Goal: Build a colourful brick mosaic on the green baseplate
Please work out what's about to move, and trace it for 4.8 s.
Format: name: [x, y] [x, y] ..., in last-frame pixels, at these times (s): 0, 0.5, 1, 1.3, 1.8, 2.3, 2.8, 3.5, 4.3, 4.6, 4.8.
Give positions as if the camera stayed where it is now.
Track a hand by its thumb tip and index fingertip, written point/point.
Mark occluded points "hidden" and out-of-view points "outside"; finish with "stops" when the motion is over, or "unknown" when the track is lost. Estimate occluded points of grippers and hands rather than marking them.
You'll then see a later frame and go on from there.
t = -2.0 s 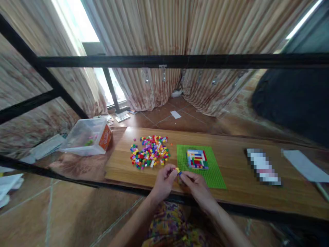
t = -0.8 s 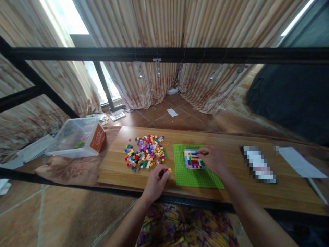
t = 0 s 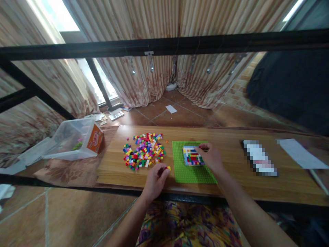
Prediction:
small yellow brick: [169, 168] [168, 168] [166, 168] [169, 169] [198, 153] [196, 153] [197, 152] hidden hidden hidden hidden
right hand: [196, 147]/[199, 148] [192, 154]/[190, 153] [168, 168]/[166, 171] [169, 169]/[168, 173] [200, 154]/[197, 156] [198, 153]/[197, 155] [196, 149]/[201, 150] [195, 149]/[199, 150] [172, 173]/[170, 168] [169, 172]/[166, 171] [173, 172]/[170, 170]

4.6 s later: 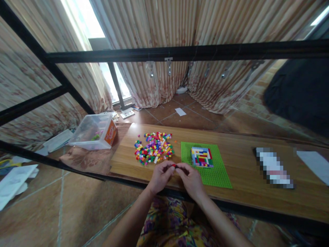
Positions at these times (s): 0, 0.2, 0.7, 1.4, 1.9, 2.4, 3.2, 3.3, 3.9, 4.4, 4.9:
small black brick: [176, 167] [179, 167] [209, 156] [205, 155] [206, 154] hidden hidden hidden hidden hidden hidden
left hand: [175, 167]/[176, 168] [175, 167]/[175, 168] [176, 168]/[175, 171] [176, 169]/[176, 172] [176, 169]/[176, 172] [176, 169]/[176, 172] [177, 169]/[176, 171] [176, 169]/[176, 171] [172, 167]/[172, 169] [163, 164]/[168, 162] [151, 140]/[156, 136]
right hand: [177, 168]/[174, 168] [181, 169]/[178, 167] [213, 158]/[209, 157] [208, 155]/[205, 156] [208, 151]/[209, 150] [205, 151]/[207, 149] [215, 148]/[206, 152] [210, 148]/[205, 152] [224, 155]/[218, 155] [224, 163]/[221, 161] [224, 163]/[222, 161]

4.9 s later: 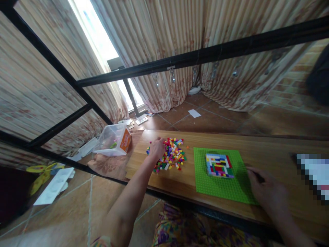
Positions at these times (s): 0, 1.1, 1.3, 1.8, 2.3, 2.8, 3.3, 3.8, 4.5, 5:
small red brick: hidden [205, 162] [209, 160] [212, 161] hidden hidden hidden hidden hidden hidden
left hand: [162, 146]/[167, 142] [210, 168]/[209, 163] [211, 166]/[213, 164] [214, 160]/[218, 164] [216, 161]/[217, 165] [219, 161]/[223, 162] [215, 161]/[220, 160] [224, 175]/[222, 162] [221, 175]/[223, 162] [220, 178]/[222, 159]

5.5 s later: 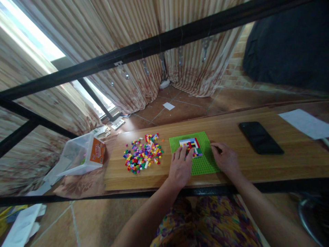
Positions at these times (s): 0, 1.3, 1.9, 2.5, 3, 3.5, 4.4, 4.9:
small yellow brick: hidden hidden hidden hidden hidden [189, 175] [202, 150] [194, 145]
small red brick: hidden hidden hidden hidden hidden [186, 176] [170, 166] [168, 165]
left hand: [190, 162]/[193, 150] [187, 164]/[189, 147] [149, 170]/[150, 163] [141, 162]/[141, 155] [147, 160]/[147, 158] [190, 181]/[189, 178] [171, 169]/[171, 170] [168, 168]/[169, 169]
right hand: [213, 146]/[210, 146] [212, 147]/[209, 147] [213, 148]/[211, 147] [213, 149]/[212, 148] [213, 148]/[212, 146] [192, 176]/[189, 176] [203, 151]/[201, 151] [195, 146]/[193, 149]

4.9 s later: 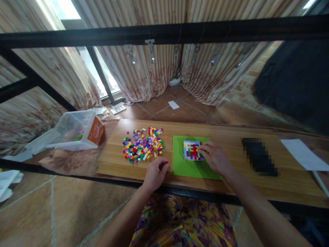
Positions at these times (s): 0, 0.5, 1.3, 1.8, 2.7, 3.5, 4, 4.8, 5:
small white brick: hidden hidden hidden hidden hidden hidden [145, 151] [202, 152] [199, 151]
left hand: [167, 165]/[168, 166] [167, 165]/[168, 167] [167, 165]/[168, 166] [167, 164]/[169, 161] [151, 167]/[153, 167] [146, 169]/[148, 169] [146, 168]/[148, 167] stops
right hand: [199, 150]/[196, 152] [198, 150]/[197, 152] [196, 146]/[200, 145] [214, 147]/[211, 148] [168, 157]/[164, 156] [147, 160]/[146, 158] [147, 153]/[147, 155] [205, 153]/[202, 153] [203, 152]/[200, 153]

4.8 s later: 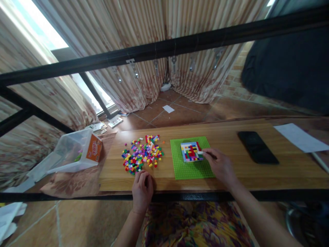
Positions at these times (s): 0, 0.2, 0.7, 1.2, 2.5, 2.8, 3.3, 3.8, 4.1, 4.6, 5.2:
small yellow brick: hidden hidden hidden hidden hidden hidden [170, 175] [192, 181] [201, 167] [197, 153] [195, 152]
left hand: [149, 176]/[151, 177] [150, 176]/[151, 176] [150, 176]/[152, 176] [150, 176]/[152, 176] [155, 168]/[154, 165] [154, 168]/[154, 164] [169, 178]/[170, 180] [192, 185]/[194, 186] [183, 179]/[185, 178] [165, 172]/[168, 174] [165, 173]/[168, 173]
right hand: [203, 153]/[201, 153] [201, 153]/[199, 153] [202, 152]/[201, 148] [195, 148]/[198, 146] [199, 149]/[199, 150] [201, 149]/[200, 151] [196, 171]/[193, 168] [196, 185]/[190, 183] [204, 168]/[201, 168] [197, 154]/[197, 154] [194, 153]/[196, 153]

